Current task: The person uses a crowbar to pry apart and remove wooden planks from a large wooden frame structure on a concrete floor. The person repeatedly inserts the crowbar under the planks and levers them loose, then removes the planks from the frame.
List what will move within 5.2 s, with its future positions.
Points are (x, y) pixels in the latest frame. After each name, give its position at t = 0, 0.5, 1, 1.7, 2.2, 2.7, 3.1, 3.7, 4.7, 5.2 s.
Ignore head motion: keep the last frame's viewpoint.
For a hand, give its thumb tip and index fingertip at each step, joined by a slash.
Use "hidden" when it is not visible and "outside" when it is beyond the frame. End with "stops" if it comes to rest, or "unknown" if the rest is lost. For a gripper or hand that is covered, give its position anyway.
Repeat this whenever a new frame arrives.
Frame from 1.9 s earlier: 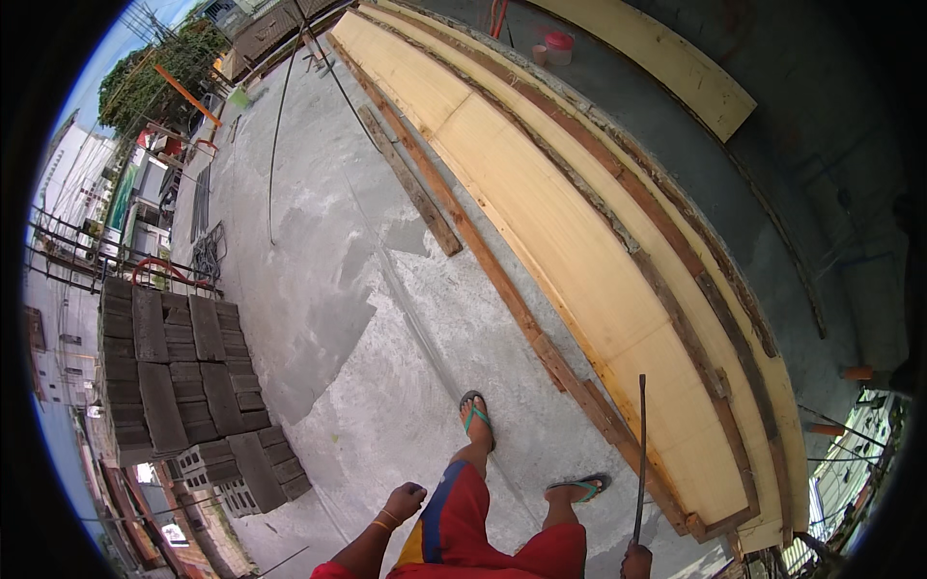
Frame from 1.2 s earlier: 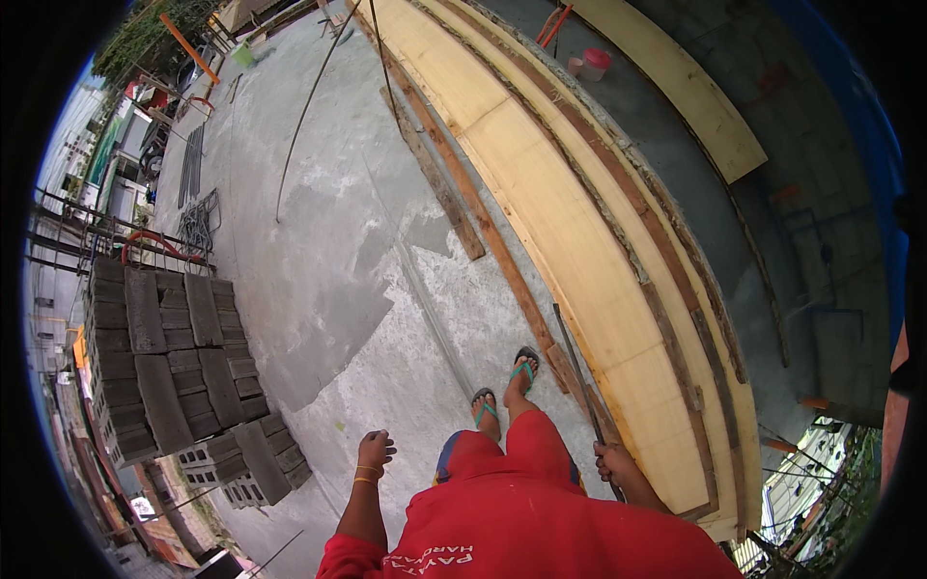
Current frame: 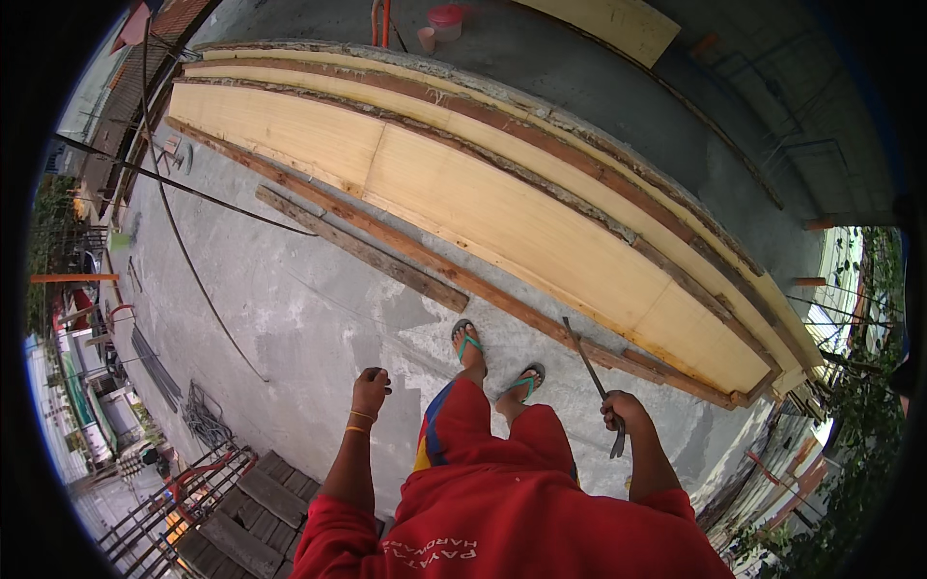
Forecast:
metal crowbar: (601, 388) (622, 383) (586, 405) (572, 359) (567, 333) (565, 350) (553, 348) (552, 338) (528, 296) (533, 266)
left hand: (384, 372)/(386, 374) (495, 358)/(490, 348) (545, 379)/(540, 374) (508, 328)/(506, 319) (459, 279)/(461, 267) (481, 282)/(480, 272) (526, 326)/(527, 322) (548, 349)/(544, 353) (482, 322)/(484, 303) (455, 286)/(455, 278)
right hand: (604, 405)/(607, 404) (629, 404)/(630, 397) (574, 436)/(577, 438) (530, 404)/(533, 402) (525, 371)/(522, 370) (532, 380)/(528, 380) (510, 386)/(505, 387) (520, 379)/(512, 376) (524, 286)/(515, 290) (499, 258)/(493, 262)

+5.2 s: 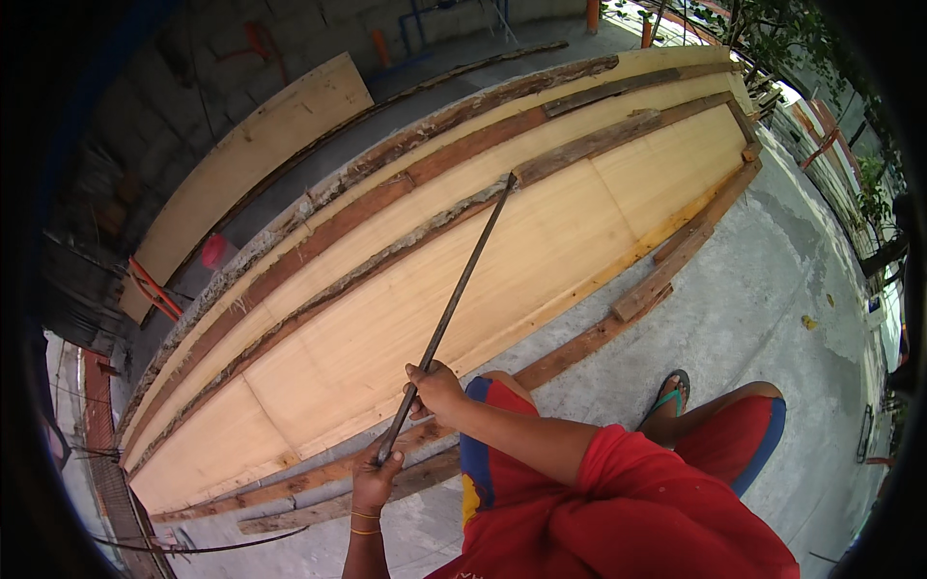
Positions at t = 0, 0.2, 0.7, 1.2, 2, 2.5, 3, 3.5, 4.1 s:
metal crowbar: (446, 318) (443, 304) (430, 292) (423, 286) (433, 281) (419, 279) (425, 281) (434, 281) (452, 307)
left hand: (398, 447)/(394, 439) (388, 429)/(377, 420) (363, 399)/(359, 404) (352, 394)/(339, 403) (364, 384)/(356, 398) (325, 356)/(326, 377) (333, 364)/(335, 386) (353, 363)/(356, 380) (378, 470)/(367, 485)
right hand: (403, 360)/(408, 372) (395, 356)/(399, 369) (435, 365)/(443, 377) (458, 352)/(460, 366) (422, 272)/(427, 293) (408, 267)/(411, 282) (413, 273)/(417, 290) (419, 278)/(423, 294) (449, 266)/(439, 298)

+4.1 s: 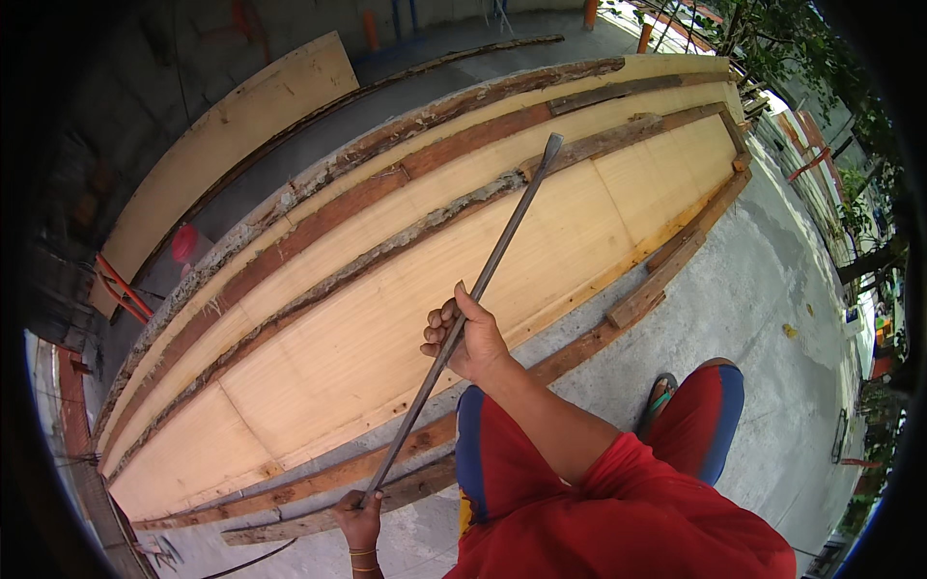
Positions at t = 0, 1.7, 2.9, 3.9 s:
metal crowbar: (461, 321) (560, 69) (412, 252) (600, 322)
left hand: (379, 491)/(367, 506) outside (193, 351)/(224, 387) (440, 206)/(476, 227)
right hand: (465, 280)/(454, 316) (491, 85)/(491, 96) (358, 293)/(370, 284) (692, 399)/(692, 412)

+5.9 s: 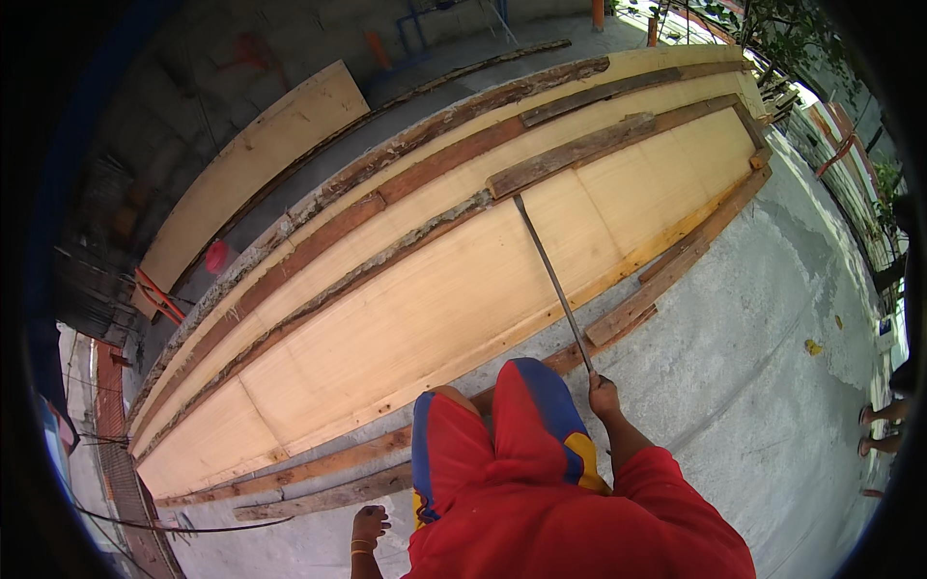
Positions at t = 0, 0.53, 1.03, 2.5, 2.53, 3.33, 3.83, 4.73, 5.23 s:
metal crowbar: (568, 313) (610, 392) (587, 323) (598, 335) (595, 333) (601, 327) (595, 388) (569, 316) (616, 309)
left hand: (382, 505)/(383, 507) (412, 492)/(414, 494) (370, 496)/(374, 497) (409, 481)/(411, 483) (409, 485)/(410, 489) (407, 481)/(407, 483) (396, 482)/(397, 484) (389, 483)/(389, 485) (459, 389)/(448, 369)
right hand: (592, 371)/(591, 385) (634, 435)/(635, 459) (605, 357)/(603, 383) (629, 391)/(628, 414) (624, 393)/(625, 417) (637, 402)/(632, 419) (629, 471)/(626, 492) (583, 388)/(582, 410) (630, 347)/(626, 356)

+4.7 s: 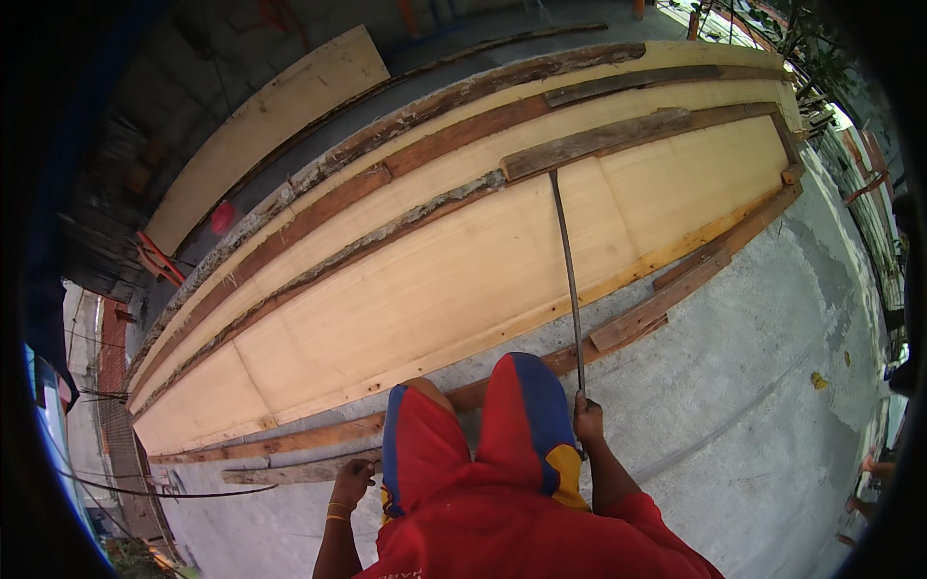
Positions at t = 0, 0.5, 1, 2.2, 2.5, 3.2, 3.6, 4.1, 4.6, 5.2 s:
metal crowbar: (575, 314) (623, 329) (611, 334) (591, 339) (581, 365) (582, 318) (601, 318) (629, 288) (656, 218) (593, 383)
left hand: (370, 466)/(370, 467) (445, 386)/(435, 364) (607, 355)/(617, 348) (597, 376)/(597, 371) (586, 425)/(589, 420) (580, 331)/(578, 332) (637, 410)/(625, 405) (697, 325)/(664, 328) (720, 238)/(707, 235) (595, 435)/(594, 434)
right hand: (580, 392)/(575, 415) (632, 374)/(626, 382) (656, 411)/(617, 407) (594, 463)/(598, 470) (593, 482)/(599, 491) (578, 439)/(590, 449) (612, 451)/(625, 436) (675, 402)/(676, 389) (752, 214)/(724, 240) (603, 503)/(611, 511)

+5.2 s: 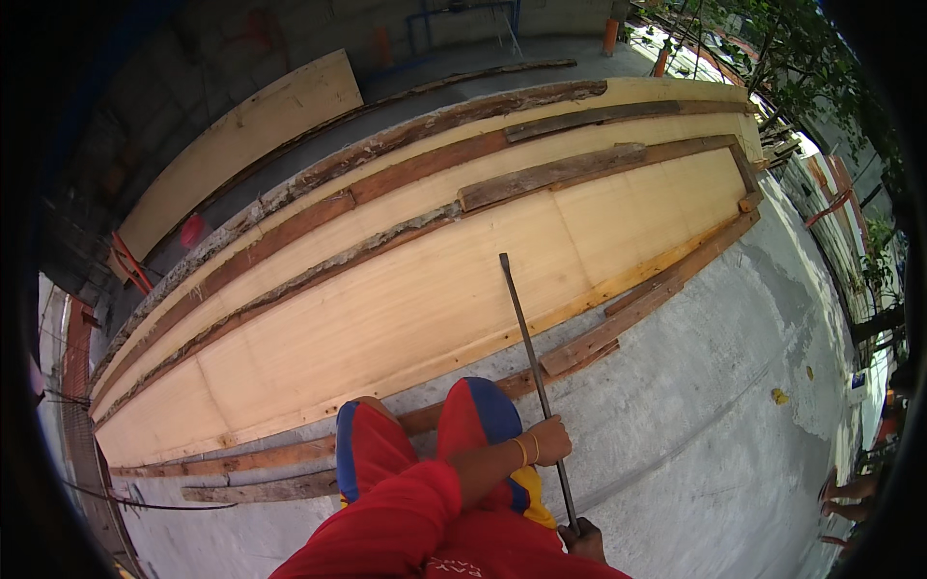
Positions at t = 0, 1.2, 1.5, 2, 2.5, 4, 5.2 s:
metal crowbar: (545, 405) (534, 399) (513, 361) (531, 344) (506, 356) (465, 334) (423, 348)
left hand: (548, 455)/(547, 455) (544, 444)/(543, 441) (526, 392)/(525, 388) (547, 365)/(538, 365) (530, 394)/(527, 387) (492, 353)/(484, 350) (447, 371)/(444, 368)
right hand: (560, 521)/(569, 529) (575, 507)/(580, 513) (559, 461)/(568, 466) (595, 455)/(609, 443) (582, 451)/(594, 455) (564, 430)/(584, 422) (518, 426)/(534, 420)

